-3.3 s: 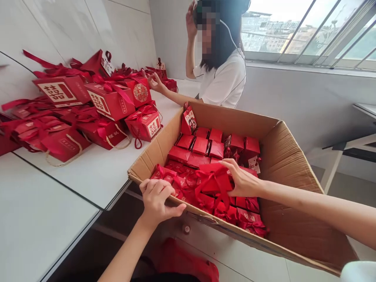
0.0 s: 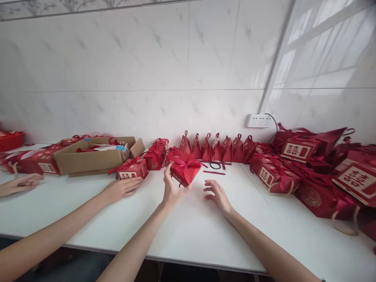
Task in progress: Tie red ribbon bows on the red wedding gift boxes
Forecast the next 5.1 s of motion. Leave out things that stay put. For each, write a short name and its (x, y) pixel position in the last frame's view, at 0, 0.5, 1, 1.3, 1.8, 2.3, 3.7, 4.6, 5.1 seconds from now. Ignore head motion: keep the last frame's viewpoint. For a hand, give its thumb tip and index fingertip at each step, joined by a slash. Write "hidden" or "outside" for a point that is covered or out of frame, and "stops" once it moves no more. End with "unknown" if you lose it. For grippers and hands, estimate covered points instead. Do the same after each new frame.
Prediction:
red gift box with gold emblem and ribbon bow: (185, 170) (218, 178) (225, 190) (219, 187) (218, 181) (213, 181) (214, 174) (215, 169) (215, 185)
left hand: (192, 181)/(172, 163) (195, 171)/(197, 171) (212, 181)/(212, 170) (207, 175)/(207, 170) (202, 177)/(204, 167) (208, 177)/(203, 165) (204, 178)/(199, 179) (176, 159)/(172, 162) (172, 161)/(168, 167)
right hand: (210, 179)/(205, 182) (225, 171)/(219, 170) (227, 173)/(217, 174) (235, 164)/(225, 172) (224, 171)/(221, 169) (225, 171)/(224, 162) (217, 179)/(222, 178) (249, 164)/(248, 168) (257, 164)/(259, 170)

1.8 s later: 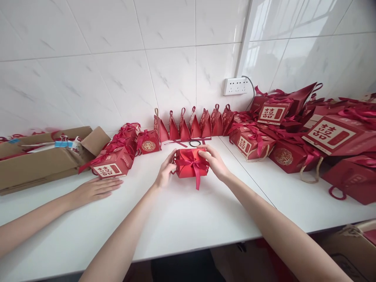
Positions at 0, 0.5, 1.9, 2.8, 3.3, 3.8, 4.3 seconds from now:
red gift box with gold emblem and ribbon bow: (192, 164) (187, 164) (187, 156) (186, 152) (187, 170) (188, 171) (190, 173)
left hand: (176, 163)/(178, 150) (182, 161)/(177, 148) (179, 162)/(174, 165) (140, 147)/(137, 153) (135, 151)/(132, 159) (177, 160)/(179, 159) (178, 165)/(175, 171)
right hand: (199, 150)/(197, 149) (200, 150)/(199, 140) (194, 160)/(199, 159) (226, 137)/(225, 142) (234, 135)/(235, 142) (196, 157)/(202, 158) (200, 153)/(205, 164)

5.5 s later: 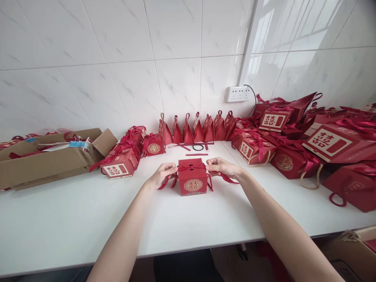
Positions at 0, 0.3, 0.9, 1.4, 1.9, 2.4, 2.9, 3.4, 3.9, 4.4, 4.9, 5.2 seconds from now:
red gift box with gold emblem and ribbon bow: (193, 178) (194, 178) (200, 181) stops
left hand: (181, 169)/(170, 175) (183, 170)/(173, 176) (186, 171)/(178, 176) (182, 174)/(185, 171) (197, 157)/(194, 160) (197, 154)/(196, 157) (198, 153)/(196, 154) (191, 165)/(193, 164) (193, 163)/(194, 169) (192, 161)/(193, 168) (195, 161)/(193, 167) (195, 160)/(191, 162)
right hand: (205, 168)/(215, 170) (206, 162)/(210, 167) (196, 162)/(193, 165) (197, 162)/(193, 162) (197, 164)/(195, 161) (196, 163)/(196, 165) (196, 162)/(195, 166) (197, 163)/(196, 166) (197, 163)/(196, 165) (198, 161)/(196, 164) (198, 161)/(198, 164) (197, 161)/(198, 161)

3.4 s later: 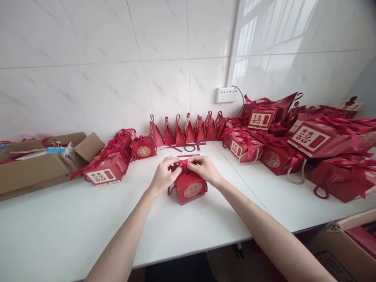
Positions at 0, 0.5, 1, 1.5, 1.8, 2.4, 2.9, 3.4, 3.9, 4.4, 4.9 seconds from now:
left hand: (180, 169)/(183, 168) (182, 166)/(183, 173) (181, 165)/(183, 172) (184, 164)/(182, 171) (183, 163)/(180, 166) (184, 166)/(181, 170) (183, 166)/(181, 170) (182, 167)/(178, 172) (183, 171)/(180, 174) (184, 175)/(179, 177) (186, 178)/(177, 184)
right hand: (186, 166)/(185, 169) (186, 167)/(185, 169) (187, 165)/(185, 168) (187, 165)/(187, 167) (186, 164)/(187, 164) (189, 165)/(188, 166) (188, 173)/(187, 173) (188, 173)/(189, 174) (194, 173)/(193, 174) (192, 180)/(192, 175) (197, 173)/(196, 174)

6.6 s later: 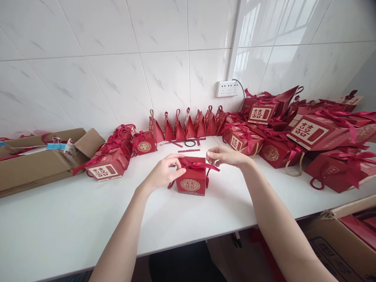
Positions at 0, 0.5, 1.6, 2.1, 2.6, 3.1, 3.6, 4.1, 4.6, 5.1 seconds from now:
left hand: (185, 170)/(179, 174) (185, 171)/(179, 175) (185, 170)/(191, 164) (186, 171)/(192, 167) (184, 170)/(190, 163) (187, 171)/(193, 163) (187, 171)/(193, 164) (186, 171)/(177, 169) (184, 170)/(175, 176) (183, 173)/(173, 178)
right hand: (204, 158)/(209, 162) (198, 151)/(202, 156) (193, 153)/(195, 156) (202, 162)/(208, 165) (190, 150)/(193, 153) (198, 165)/(213, 172) (197, 170)/(212, 169) (197, 166)/(209, 167) (199, 164)/(207, 165) (201, 164)/(208, 164)

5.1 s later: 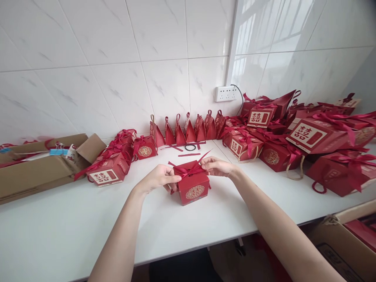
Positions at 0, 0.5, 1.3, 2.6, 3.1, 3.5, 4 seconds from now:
left hand: (183, 178)/(173, 183) (182, 179)/(171, 182) (186, 170)/(185, 170) (184, 173)/(196, 172) (185, 172)/(196, 171) (186, 172)/(195, 169) (182, 176)/(173, 182)
right hand: (202, 169)/(208, 168) (203, 169)/(210, 169) (192, 155)/(197, 163) (185, 161)/(190, 164) (199, 164)/(211, 175) (199, 171)/(211, 180) (201, 169)/(212, 177)

